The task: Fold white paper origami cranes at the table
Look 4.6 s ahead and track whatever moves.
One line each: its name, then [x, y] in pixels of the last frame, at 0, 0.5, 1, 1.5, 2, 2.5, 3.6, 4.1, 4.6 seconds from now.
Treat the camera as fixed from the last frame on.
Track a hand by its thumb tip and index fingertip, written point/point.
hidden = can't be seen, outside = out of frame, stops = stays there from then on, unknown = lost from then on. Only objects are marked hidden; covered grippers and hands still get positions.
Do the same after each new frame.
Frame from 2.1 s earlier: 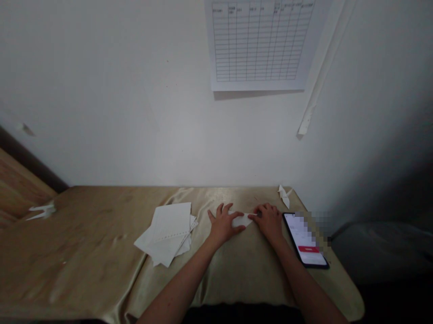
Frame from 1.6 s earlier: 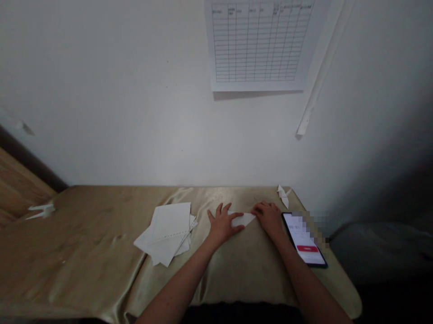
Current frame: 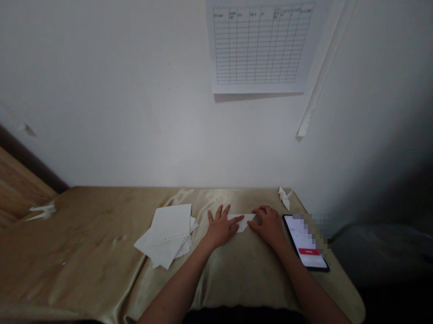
right hand: [251, 221]/[254, 212] [245, 229]/[248, 214] [255, 217]/[253, 214] [248, 225]/[252, 213] [245, 231]/[250, 214] [252, 221]/[252, 214] [256, 214]/[253, 212] [252, 221]/[253, 214] [245, 230]/[251, 215]

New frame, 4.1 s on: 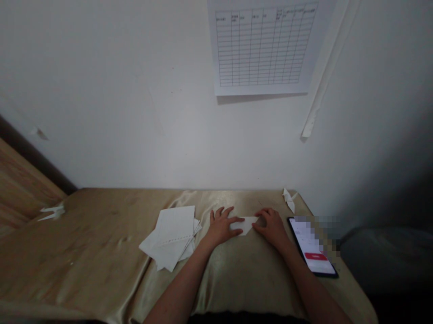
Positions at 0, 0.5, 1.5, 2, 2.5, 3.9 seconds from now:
left hand: [241, 233]/[243, 220] [241, 233]/[243, 220] [241, 233]/[243, 220] [241, 233]/[243, 220] [244, 240]/[243, 219] [241, 223]/[240, 214]
right hand: [256, 223]/[256, 216] [249, 232]/[255, 217] [255, 224]/[256, 216] [260, 218]/[256, 216] [262, 218]/[256, 216] [256, 219]/[253, 219]

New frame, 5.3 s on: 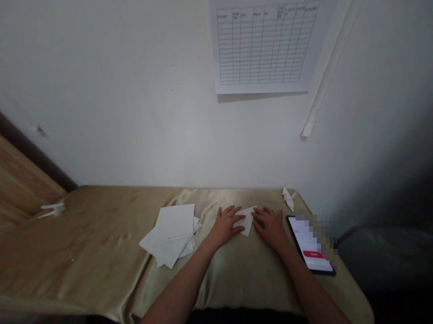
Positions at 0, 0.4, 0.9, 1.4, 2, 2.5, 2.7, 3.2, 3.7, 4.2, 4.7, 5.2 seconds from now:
left hand: [243, 229]/[246, 219] [242, 226]/[243, 215] [240, 224]/[240, 215] [237, 224]/[239, 216] [238, 230]/[239, 219] [239, 233]/[240, 220] stops
right hand: [256, 221]/[251, 214] [254, 222]/[250, 214] [248, 235]/[246, 219] [250, 227]/[246, 225] [254, 222]/[250, 222] [252, 221]/[251, 223] [252, 221]/[252, 221] [250, 218]/[250, 220] [250, 219]/[251, 220] [251, 218]/[252, 218] stops

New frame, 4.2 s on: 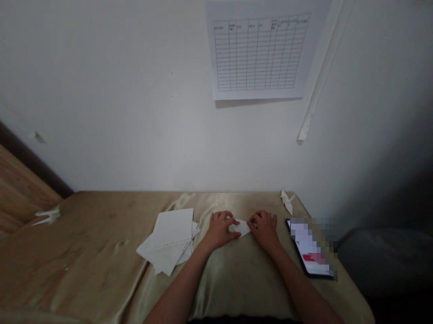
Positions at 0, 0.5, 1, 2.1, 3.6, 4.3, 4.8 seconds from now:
right hand: [250, 222]/[251, 222] [250, 222]/[251, 222] [250, 220]/[251, 220] [251, 219]/[253, 219] [250, 217]/[255, 216] [246, 230]/[254, 213] [248, 225]/[254, 213]

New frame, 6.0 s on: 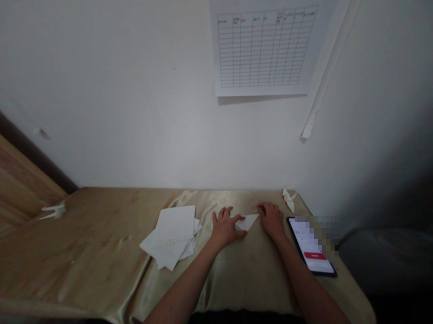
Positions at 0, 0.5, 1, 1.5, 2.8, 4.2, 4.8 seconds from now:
right hand: [261, 211]/[259, 208] [260, 212]/[258, 209] [259, 213]/[258, 210] [258, 217]/[257, 211] [252, 223]/[254, 211] [261, 213]/[257, 209] [252, 221]/[250, 213]

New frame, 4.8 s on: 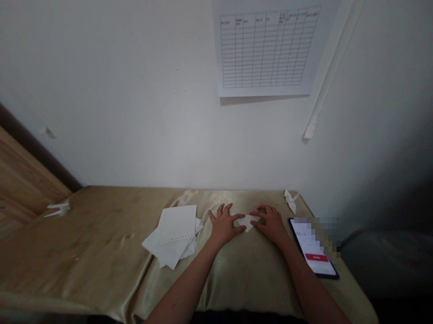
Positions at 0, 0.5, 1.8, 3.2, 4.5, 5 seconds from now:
left hand: [244, 229]/[243, 216] [229, 214]/[229, 203] [234, 218]/[233, 215] [234, 219]/[231, 214] [245, 230]/[232, 212] [243, 229]/[232, 214]
right hand: [253, 222]/[251, 214] [253, 222]/[251, 214] [261, 217]/[261, 217] [261, 219]/[259, 216] [251, 229]/[258, 216] [250, 231]/[257, 216]

